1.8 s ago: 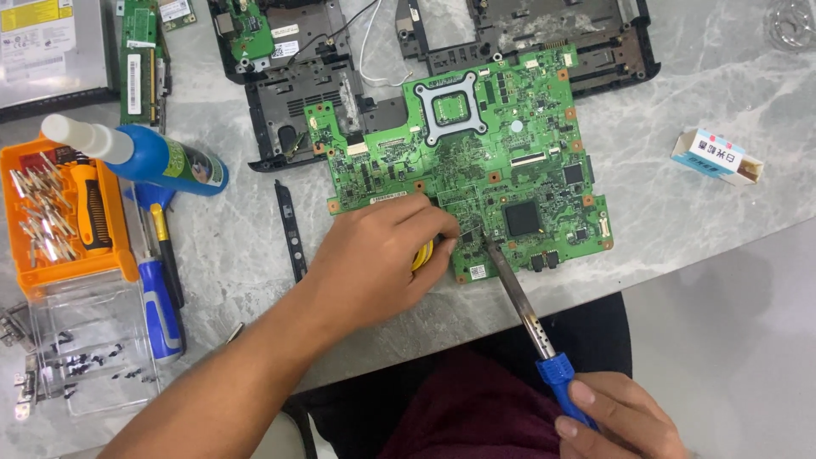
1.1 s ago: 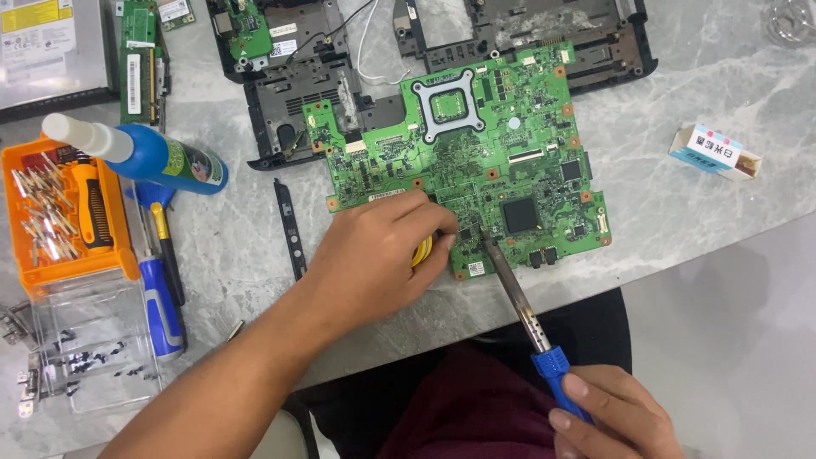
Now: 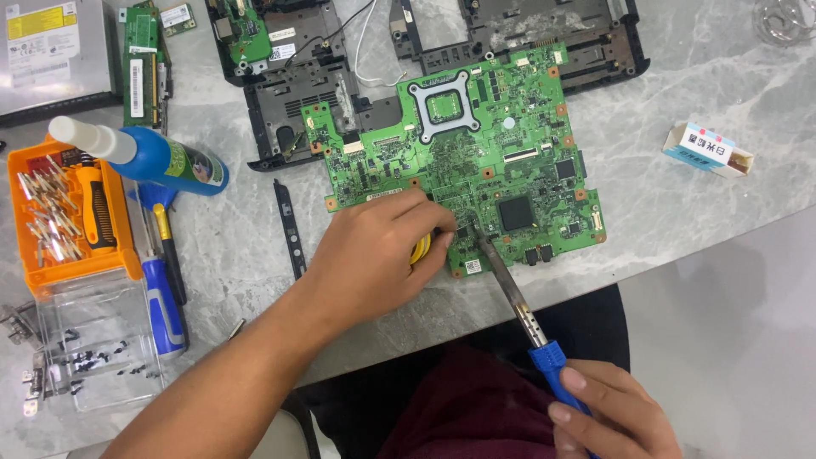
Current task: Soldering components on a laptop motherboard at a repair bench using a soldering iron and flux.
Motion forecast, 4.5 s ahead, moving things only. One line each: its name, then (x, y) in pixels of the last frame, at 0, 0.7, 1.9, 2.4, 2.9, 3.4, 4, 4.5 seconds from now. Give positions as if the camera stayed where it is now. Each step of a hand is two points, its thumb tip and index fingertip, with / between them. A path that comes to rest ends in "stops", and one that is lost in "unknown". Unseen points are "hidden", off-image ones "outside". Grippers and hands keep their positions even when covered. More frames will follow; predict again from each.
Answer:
blue-handled soldering iron: (546, 353) (554, 351) (563, 353) (602, 346) (538, 371) (536, 366) (529, 364) (523, 360)
left hand: (441, 233)/(445, 233) (442, 231)/(445, 231) (432, 234)/(436, 234) (428, 235)/(427, 242) stops
right hand: (553, 414)/(555, 403) (566, 410)/(563, 405) (572, 424)/(570, 413) (637, 418)/(633, 405) (560, 450)/(552, 428) (560, 441)/(550, 423) (549, 436)/(538, 422) (533, 420)/(530, 416)

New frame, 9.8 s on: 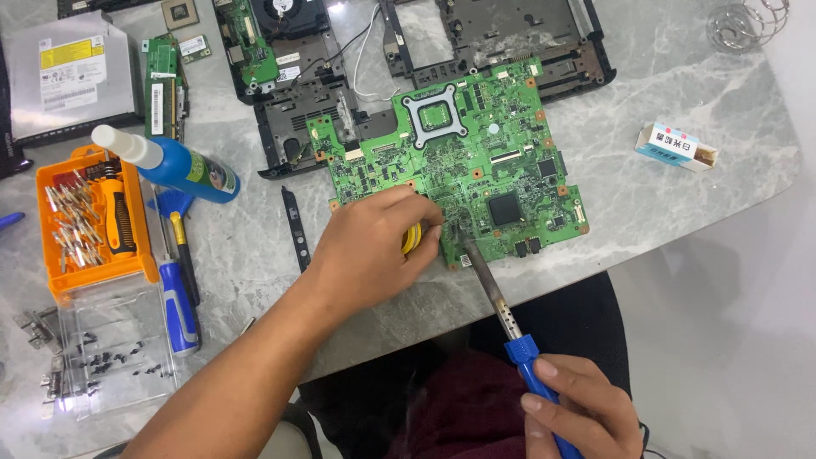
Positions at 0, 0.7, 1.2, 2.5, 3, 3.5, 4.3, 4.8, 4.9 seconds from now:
yellow solder wire spool: (412, 237) (414, 238) (416, 238) (435, 177) stops
left hand: (430, 229)/(432, 227) (434, 229)/(436, 228) (437, 228)/(438, 227) (423, 200)/(429, 205) stops

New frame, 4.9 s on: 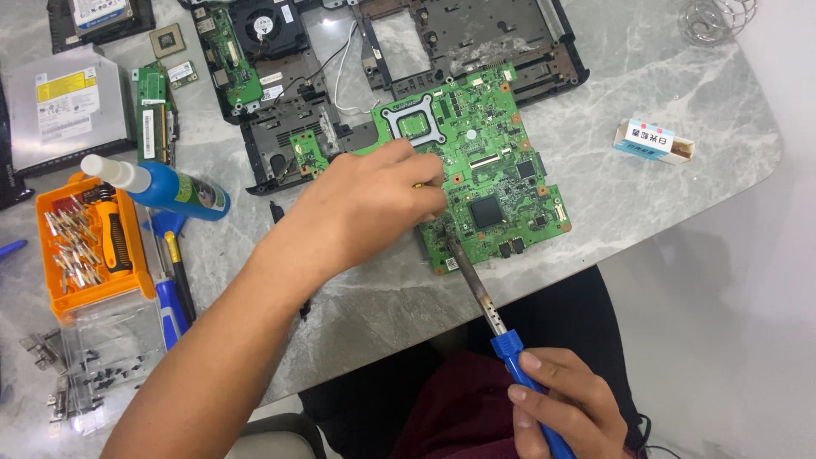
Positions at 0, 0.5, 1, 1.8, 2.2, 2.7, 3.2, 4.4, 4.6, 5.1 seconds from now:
right hand: (522, 397)/(513, 391) (521, 396)/(513, 391) (522, 399)/(517, 393) (526, 396)/(519, 396) (524, 399)/(515, 393) (521, 398)/(513, 392) (517, 399)/(516, 391) (532, 402)/(537, 388) (534, 406)/(540, 394) (505, 397)/(535, 407)

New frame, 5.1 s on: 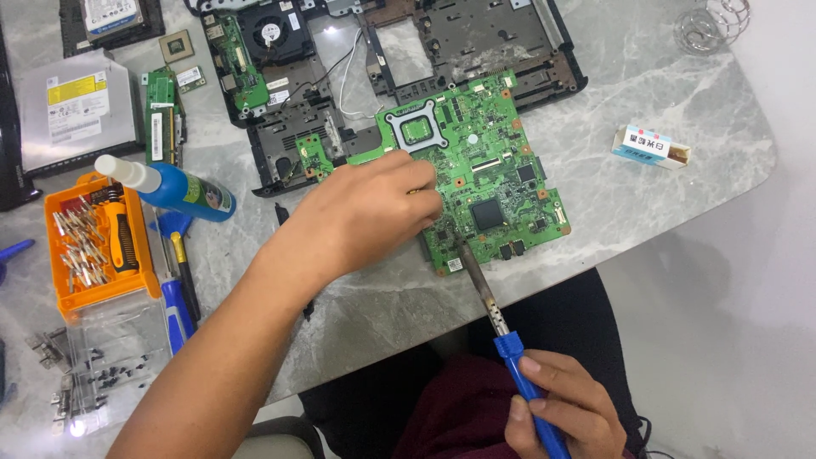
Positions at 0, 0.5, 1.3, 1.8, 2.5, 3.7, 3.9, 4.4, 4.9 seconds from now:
blue-handled soldering iron: (507, 342) (506, 342) (509, 340) (510, 345) (508, 342) (508, 342) (508, 342) (506, 340) (530, 350)
left hand: (421, 212)/(406, 214) (418, 212)/(408, 217) (419, 209)/(405, 216) (419, 210)/(405, 217) (418, 210)/(405, 216) (418, 210)/(405, 216) (419, 210)/(404, 215) (421, 211)/(406, 214) (438, 187)/(425, 191)
right hand: (507, 396)/(536, 406) (511, 402)/(536, 406) (516, 401)/(543, 404) (524, 406)/(546, 412) (518, 403)/(540, 405) (517, 401)/(539, 405) (516, 399)/(537, 403) (514, 396)/(534, 406) (547, 411)/(569, 423)

